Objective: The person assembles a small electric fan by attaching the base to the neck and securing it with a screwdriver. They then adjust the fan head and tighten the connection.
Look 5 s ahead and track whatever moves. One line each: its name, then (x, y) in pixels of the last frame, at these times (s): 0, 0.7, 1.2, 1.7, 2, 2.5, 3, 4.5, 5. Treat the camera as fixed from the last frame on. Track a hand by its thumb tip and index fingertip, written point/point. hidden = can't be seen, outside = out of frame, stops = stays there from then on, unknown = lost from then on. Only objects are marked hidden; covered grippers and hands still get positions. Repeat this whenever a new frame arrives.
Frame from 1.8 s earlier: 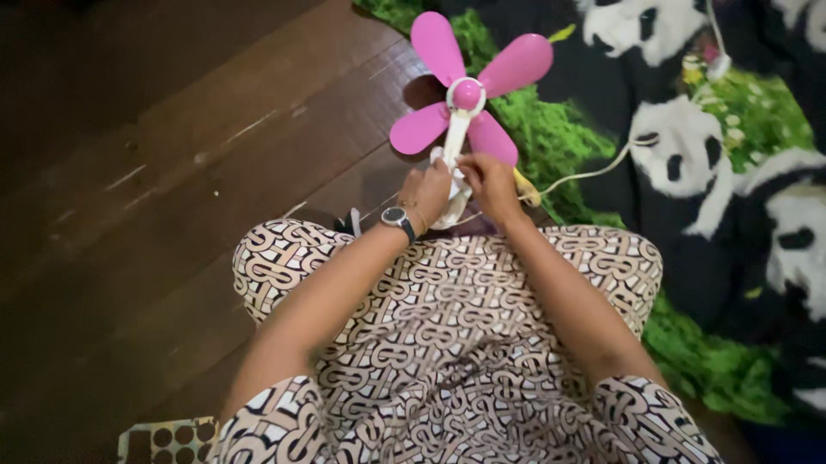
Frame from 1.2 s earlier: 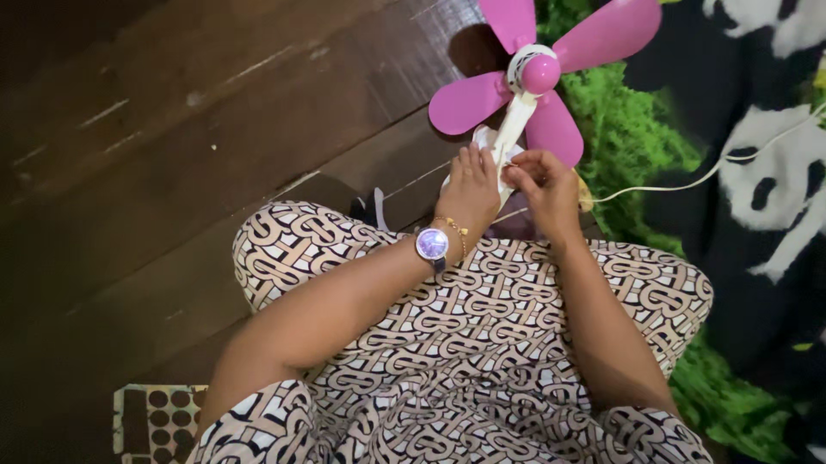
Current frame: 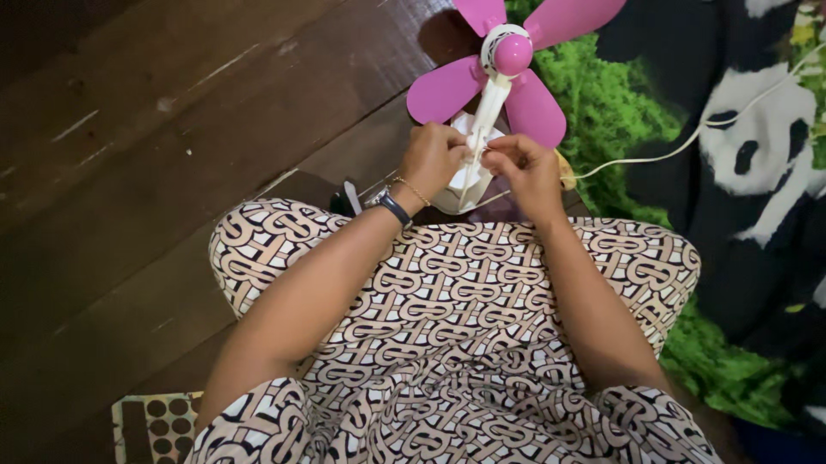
small white fan with pink blades: (497, 88) (496, 92) (469, 86) (461, 76) (461, 76) (467, 73) (494, 77) stops
left hand: (468, 152)/(466, 143) (474, 156)/(462, 146) (463, 150)/(450, 142) (459, 145)/(454, 131) (459, 145)/(455, 131) (475, 103)/(464, 104) (496, 111)/(497, 91) (479, 126)/(486, 97) (481, 126)/(488, 96)
right hand: (490, 154)/(491, 148) (489, 150)/(489, 153) (477, 140)/(474, 135) (484, 129)/(479, 124) (483, 135)/(481, 131) (486, 136)/(487, 132) (497, 136)/(495, 135) (491, 139)/(489, 140) (491, 128)/(488, 148)

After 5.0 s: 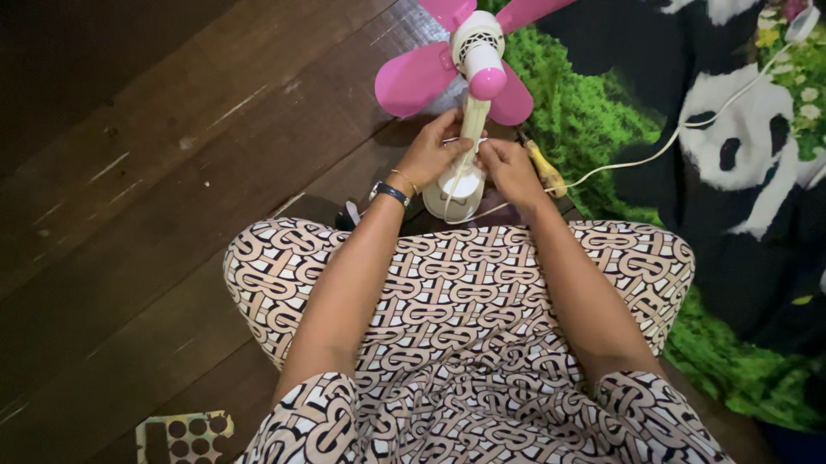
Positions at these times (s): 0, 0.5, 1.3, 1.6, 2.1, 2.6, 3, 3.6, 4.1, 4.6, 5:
yellow-handled screwdriver: (536, 156) (536, 156) (536, 156) (536, 156) (536, 156) (536, 156) (536, 156) (536, 156) (536, 156) (535, 158) (557, 184)
left hand: (471, 143)/(475, 116) (469, 142)/(466, 114) (469, 139)/(468, 113) (466, 132)/(468, 118) (452, 161)/(446, 151) (457, 161)/(454, 152) (451, 161)/(449, 149) (455, 160)/(454, 149) (459, 161)/(453, 145) (455, 160)/(449, 148) (454, 164)/(445, 149)
right hand: (481, 145)/(479, 164) (483, 151)/(483, 157) (481, 157)/(480, 152) (476, 159)/(476, 153) (474, 159)/(475, 155) (473, 149)/(469, 165) (478, 151)/(476, 154) (474, 156)/(475, 155) (477, 155)/(478, 149) (524, 170)/(537, 142) (567, 182)/(559, 172)

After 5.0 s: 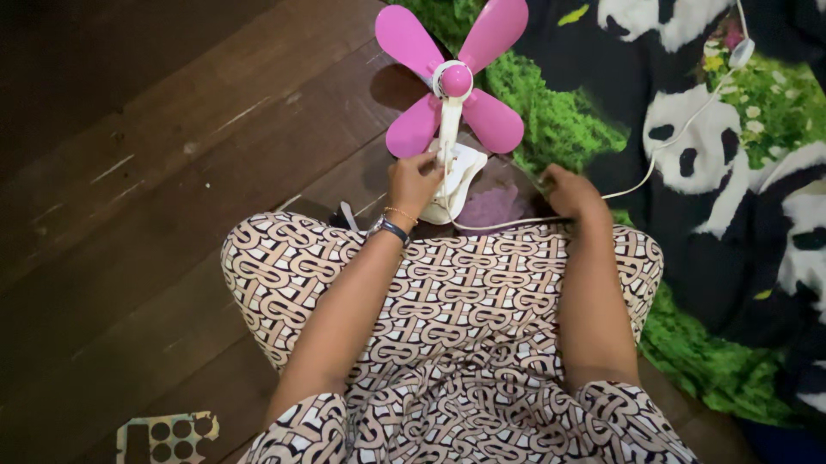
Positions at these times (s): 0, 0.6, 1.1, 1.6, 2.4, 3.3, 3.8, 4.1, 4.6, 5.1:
yellow-handled screwdriver: (542, 188) (524, 146) (536, 163) (518, 164) (516, 166) (516, 163) (514, 169) (515, 165) (516, 171) (515, 174)
right hand: (553, 188)/(545, 179) (517, 157)/(520, 140) (533, 174)/(519, 157) (517, 175)/(498, 157) (516, 176)/(499, 159) (517, 180)/(502, 157) (519, 177)/(509, 164) (519, 180)/(511, 163) (524, 179)/(518, 166) (518, 184)/(519, 171)

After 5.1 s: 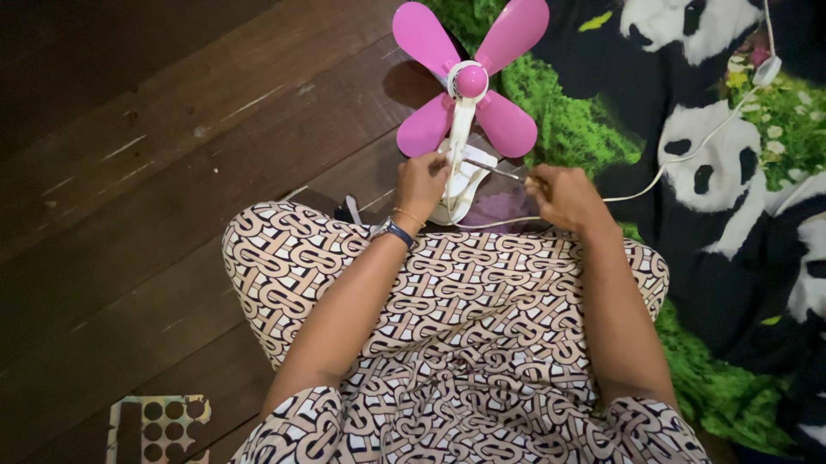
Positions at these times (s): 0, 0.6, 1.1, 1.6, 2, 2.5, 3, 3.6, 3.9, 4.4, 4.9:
small white fan with pink blades: (465, 110) (465, 110) (462, 111) (458, 108) (472, 151) (457, 201) (463, 204) (465, 204) stops
yellow-handled screwdriver: (528, 182) (528, 182) (525, 180) (526, 173) (543, 234) (558, 259) (532, 207) (515, 163) (576, 227) (531, 301) (524, 285)
left hand: (450, 167)/(445, 156) (449, 166)/(445, 157) (455, 167)/(445, 156) (461, 153)/(454, 148) (454, 206)/(456, 196) (445, 226)/(440, 228) (450, 234)/(445, 234) (454, 238)/(451, 237) (455, 228)/(449, 237) (467, 220)/(466, 234) (463, 220)/(467, 232)
right hand: (530, 191)/(532, 178) (528, 192)/(531, 177) (524, 185)/(527, 172) (525, 184)/(522, 164) (543, 246)/(534, 215) (555, 270)/(544, 251) (537, 199)/(522, 192) (499, 154)/(499, 140) (576, 237)/(572, 221) (533, 311)/(527, 292) (524, 295)/(522, 276)

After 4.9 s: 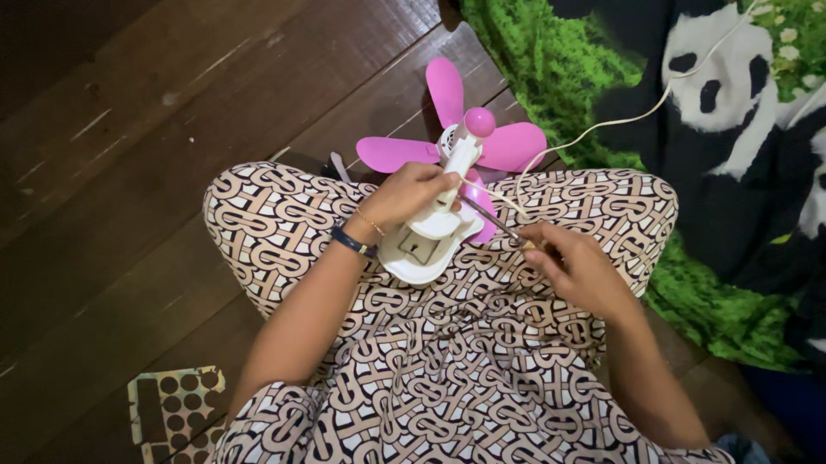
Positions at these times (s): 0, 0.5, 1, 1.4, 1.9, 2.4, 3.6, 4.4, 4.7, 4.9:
yellow-handled screwdriver: (527, 244) (533, 242) (534, 241) (528, 241) (530, 233) (527, 231) stops
left hand: (456, 179)/(462, 192) (451, 196)/(450, 187) (452, 201)/(448, 185) (456, 208)/(443, 194) (445, 210)/(431, 188) (441, 207)/(430, 189) (439, 206)/(427, 187) (445, 206)/(427, 186) stops
right hand: (526, 255)/(524, 234) (533, 253)/(531, 234) (533, 251)/(533, 233) (533, 255)/(522, 240) (546, 234)/(518, 221) (526, 251)/(535, 241) (543, 240)/(551, 239) (533, 240)/(539, 224) (532, 245)/(538, 225) (525, 248)/(534, 223)

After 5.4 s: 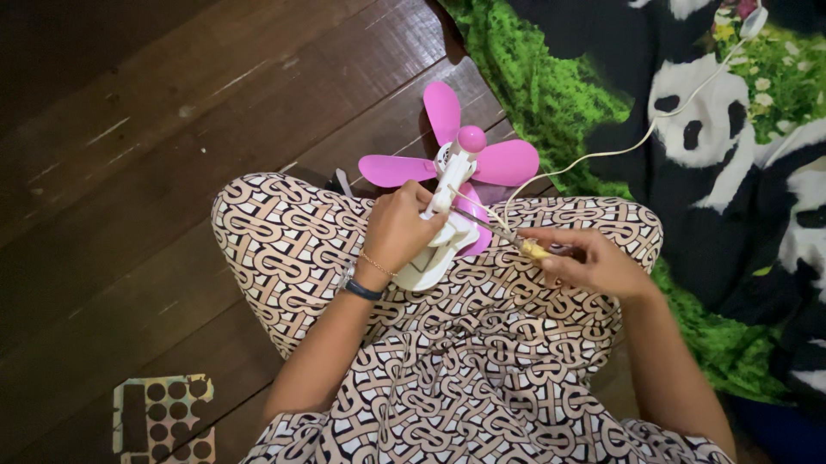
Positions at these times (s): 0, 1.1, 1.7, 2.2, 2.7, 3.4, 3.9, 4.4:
right hand: (544, 262)/(524, 240) (539, 251)/(543, 232) (538, 256)/(539, 235) (538, 252)/(538, 236) (537, 256)/(533, 242) (542, 254)/(542, 232) stops

